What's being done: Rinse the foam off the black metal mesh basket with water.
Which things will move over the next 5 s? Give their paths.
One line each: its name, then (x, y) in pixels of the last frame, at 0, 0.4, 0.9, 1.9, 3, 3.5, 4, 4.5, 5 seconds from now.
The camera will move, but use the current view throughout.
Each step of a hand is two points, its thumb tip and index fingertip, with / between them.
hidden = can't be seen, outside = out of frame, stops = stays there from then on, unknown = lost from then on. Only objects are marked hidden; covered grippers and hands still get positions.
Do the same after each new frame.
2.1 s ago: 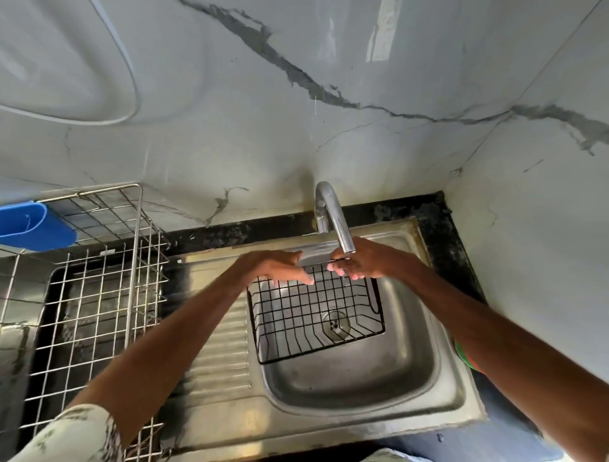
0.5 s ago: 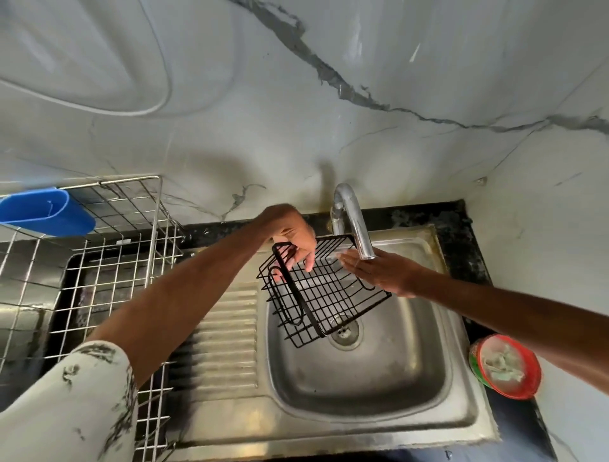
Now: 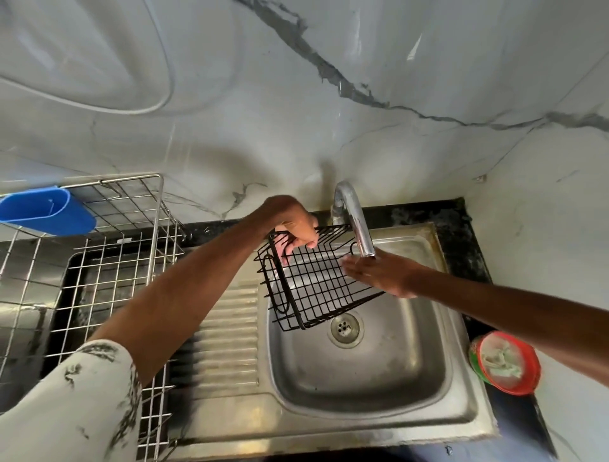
black metal mesh basket: (319, 276) (317, 276) (310, 280) (307, 297) (338, 307) (335, 303) (334, 306) (334, 299) (322, 289)
left hand: (296, 242)/(301, 245) (306, 236)/(305, 236) (300, 241)/(298, 245) (295, 261)/(290, 265) (318, 278)/(313, 282) (332, 272)/(318, 275) (339, 282)/(313, 267) (335, 284)/(309, 266) (328, 282)/(296, 262)
right hand: (383, 279)/(346, 267) (375, 297)/(344, 263) (377, 309)/(348, 280) (386, 285)/(344, 274) (358, 282)/(352, 285) (354, 286)/(347, 258) (357, 282)/(346, 258) (363, 293)/(346, 265) (373, 329)/(354, 299)

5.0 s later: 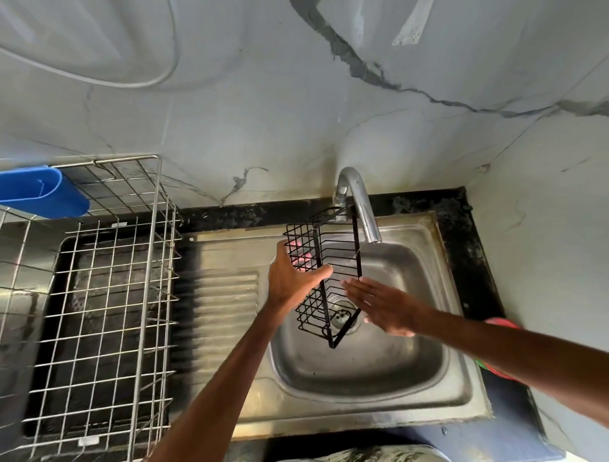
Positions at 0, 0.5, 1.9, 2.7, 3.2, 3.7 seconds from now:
black metal mesh basket: (325, 276) (326, 271) (359, 283) (367, 280) (361, 274) (366, 282)
left hand: (332, 269)/(298, 249) (329, 268)/(300, 245) (325, 266)/(331, 263) (331, 248)/(341, 249) (329, 243)/(335, 248) (332, 246)/(336, 254)
right hand: (373, 317)/(355, 287) (348, 294)/(340, 263) (349, 277)/(346, 247) (340, 288)/(355, 253) (377, 242)/(347, 247) (385, 238)/(342, 256)

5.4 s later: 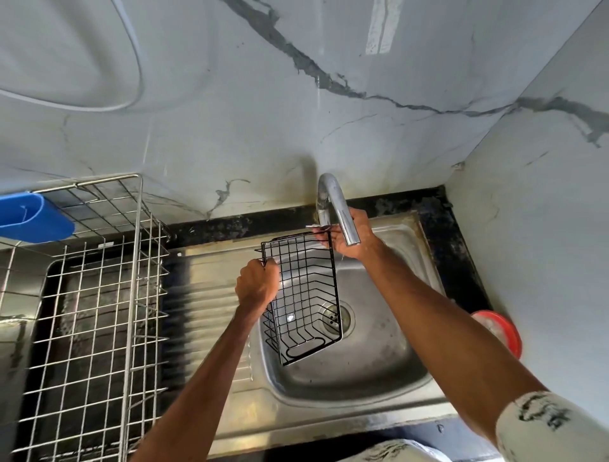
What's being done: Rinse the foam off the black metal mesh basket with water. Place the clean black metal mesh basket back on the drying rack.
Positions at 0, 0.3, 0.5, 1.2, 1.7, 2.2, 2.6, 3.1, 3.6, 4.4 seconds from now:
black metal mesh basket: (303, 295) (298, 297) (296, 302) (321, 343) (344, 352) (319, 347) (289, 311) (232, 334) (119, 311) (24, 361)
left hand: (290, 295)/(276, 282) (261, 263)/(257, 271) (260, 268)/(252, 269) (322, 297)/(302, 307) (307, 360)/(301, 320) (304, 331)/(290, 329) (270, 308)/(252, 306) (217, 321)/(203, 336) (81, 315)/(102, 294) (5, 340)/outside
right hand: (342, 209)/(322, 224) (342, 212)/(326, 222) (347, 212)/(329, 219) (325, 320)/(318, 327) (392, 307)/(381, 323) (332, 358)/(356, 296) (289, 334)/(353, 249) (226, 346)/(299, 286) (102, 340)/(195, 262) (2, 361)/(105, 303)

